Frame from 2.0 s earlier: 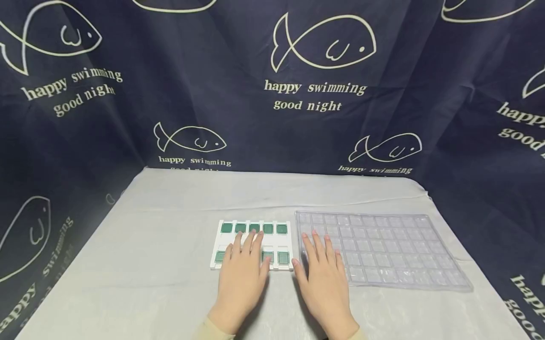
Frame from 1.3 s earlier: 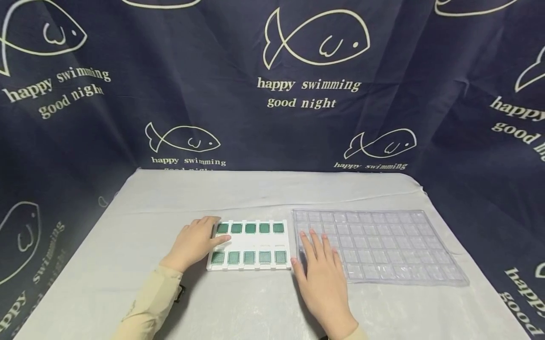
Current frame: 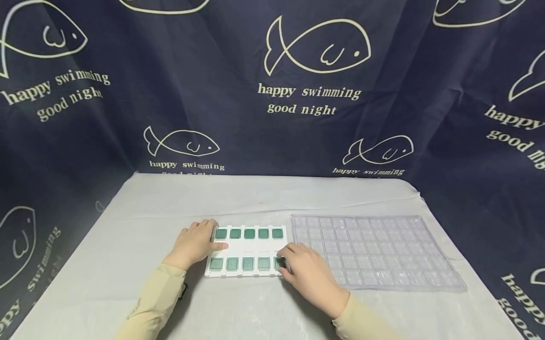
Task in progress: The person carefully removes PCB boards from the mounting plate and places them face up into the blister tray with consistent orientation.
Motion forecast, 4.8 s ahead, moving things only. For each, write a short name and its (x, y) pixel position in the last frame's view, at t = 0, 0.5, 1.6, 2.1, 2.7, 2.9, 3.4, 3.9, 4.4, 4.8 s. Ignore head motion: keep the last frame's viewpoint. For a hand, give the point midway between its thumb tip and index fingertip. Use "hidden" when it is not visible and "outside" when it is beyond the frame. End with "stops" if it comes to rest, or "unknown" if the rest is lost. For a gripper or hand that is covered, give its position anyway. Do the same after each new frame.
small green PCB board: (279, 263) (280, 263) (280, 262) (280, 262) (279, 261) (282, 255) (298, 221) stops
right hand: (283, 264) (282, 265) (283, 265) (282, 264) (283, 264) (285, 257) (302, 223) stops

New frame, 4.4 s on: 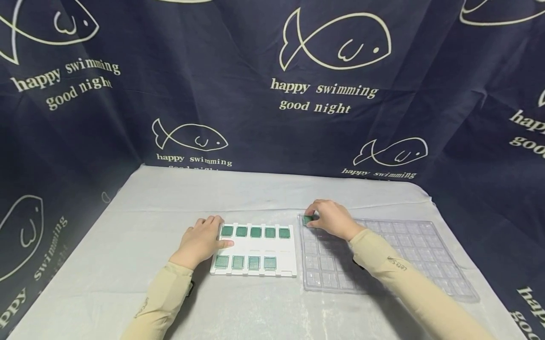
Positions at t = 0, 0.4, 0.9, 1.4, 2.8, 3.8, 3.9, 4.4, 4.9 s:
right hand: (312, 222) (312, 223) (312, 223) (312, 222) (289, 234) stops

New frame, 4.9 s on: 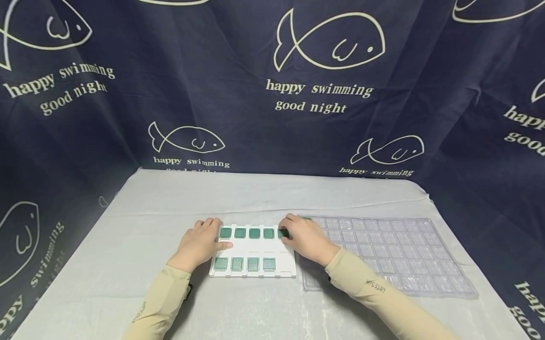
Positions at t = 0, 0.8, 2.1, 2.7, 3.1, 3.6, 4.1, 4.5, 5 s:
small green PCB board: (284, 233) (285, 230) (310, 229) stops
right hand: (286, 236) (286, 234) (312, 231) stops

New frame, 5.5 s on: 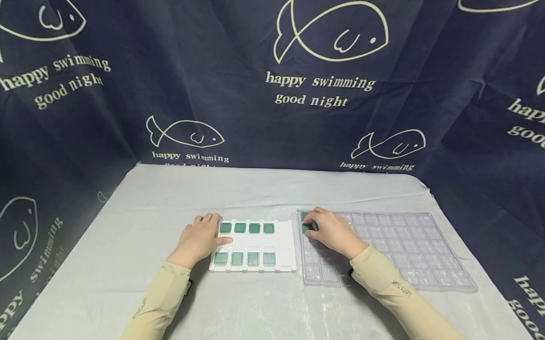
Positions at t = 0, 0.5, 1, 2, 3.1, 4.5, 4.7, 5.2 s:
small green PCB board: (269, 258) (269, 258) (269, 258) (269, 258) (269, 257) (272, 256) (274, 253) (279, 250)
right hand: (311, 230) (310, 230) (304, 231) (281, 248) (272, 260) (275, 258) (277, 256) (282, 253)

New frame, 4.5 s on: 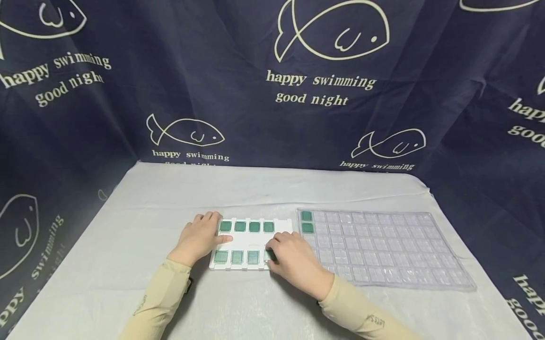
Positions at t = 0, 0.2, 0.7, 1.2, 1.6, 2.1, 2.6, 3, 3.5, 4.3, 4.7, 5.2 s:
small green PCB board: (272, 254) (274, 251) (279, 248) (283, 247) (291, 244) (302, 238) (309, 237) stops
right hand: (274, 257) (277, 254) (281, 251) (287, 250) (294, 247) (305, 241) (313, 241) stops

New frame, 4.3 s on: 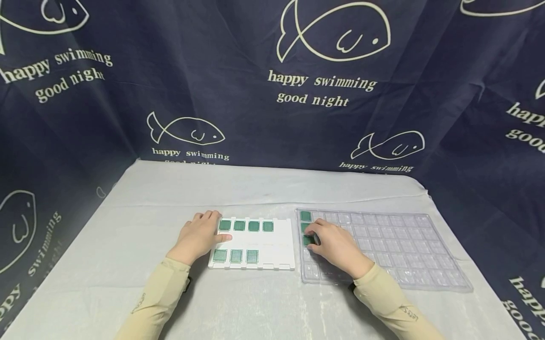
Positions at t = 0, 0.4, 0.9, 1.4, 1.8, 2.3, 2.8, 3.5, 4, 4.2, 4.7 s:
small green PCB board: (267, 226) (267, 226) (267, 226) (267, 226) (267, 226) (267, 226) (268, 225) (268, 224) (270, 222) (273, 223) (280, 229)
right hand: (312, 242) (313, 244) (312, 244) (312, 243) (304, 238) (282, 227) (270, 229) (271, 228) (273, 226) (276, 227) (282, 233)

